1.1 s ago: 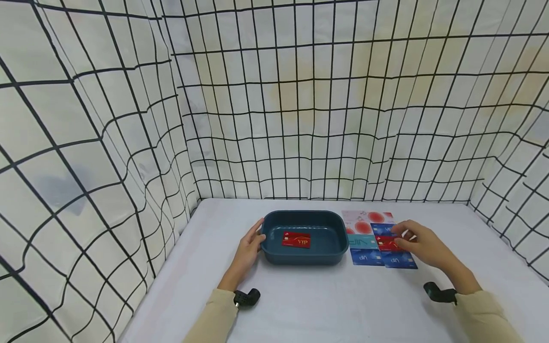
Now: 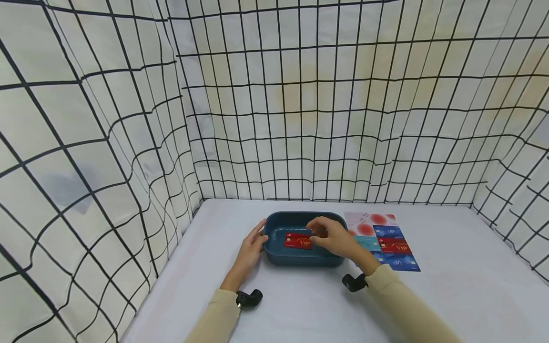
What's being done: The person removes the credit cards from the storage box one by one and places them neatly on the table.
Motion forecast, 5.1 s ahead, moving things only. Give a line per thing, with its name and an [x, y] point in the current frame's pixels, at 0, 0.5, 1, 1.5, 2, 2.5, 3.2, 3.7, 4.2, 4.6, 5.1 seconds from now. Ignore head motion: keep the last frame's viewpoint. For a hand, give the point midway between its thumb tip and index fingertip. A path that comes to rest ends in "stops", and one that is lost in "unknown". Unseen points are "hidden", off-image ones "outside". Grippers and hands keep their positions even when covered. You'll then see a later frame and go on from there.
red VIP card: [298, 241] [298, 241] [299, 241] [299, 241] [299, 240] [299, 238] [298, 237] [299, 236] [300, 233] [299, 230] [311, 229]

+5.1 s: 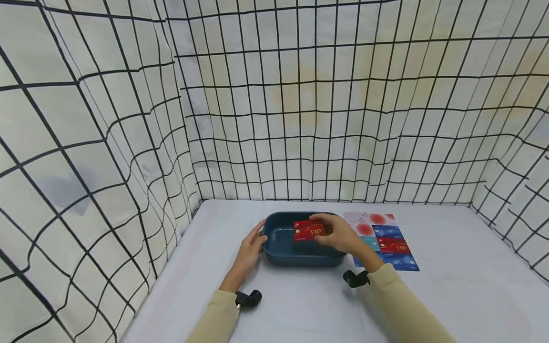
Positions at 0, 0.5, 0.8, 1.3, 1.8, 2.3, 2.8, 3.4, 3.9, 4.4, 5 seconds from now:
red VIP card: [310, 230] [333, 232] [348, 236] [365, 242] [376, 250] [380, 263] [382, 272] [384, 275] stops
right hand: [301, 227] [325, 230] [340, 234] [356, 239] [368, 248] [370, 259] [371, 269] [374, 274] stops

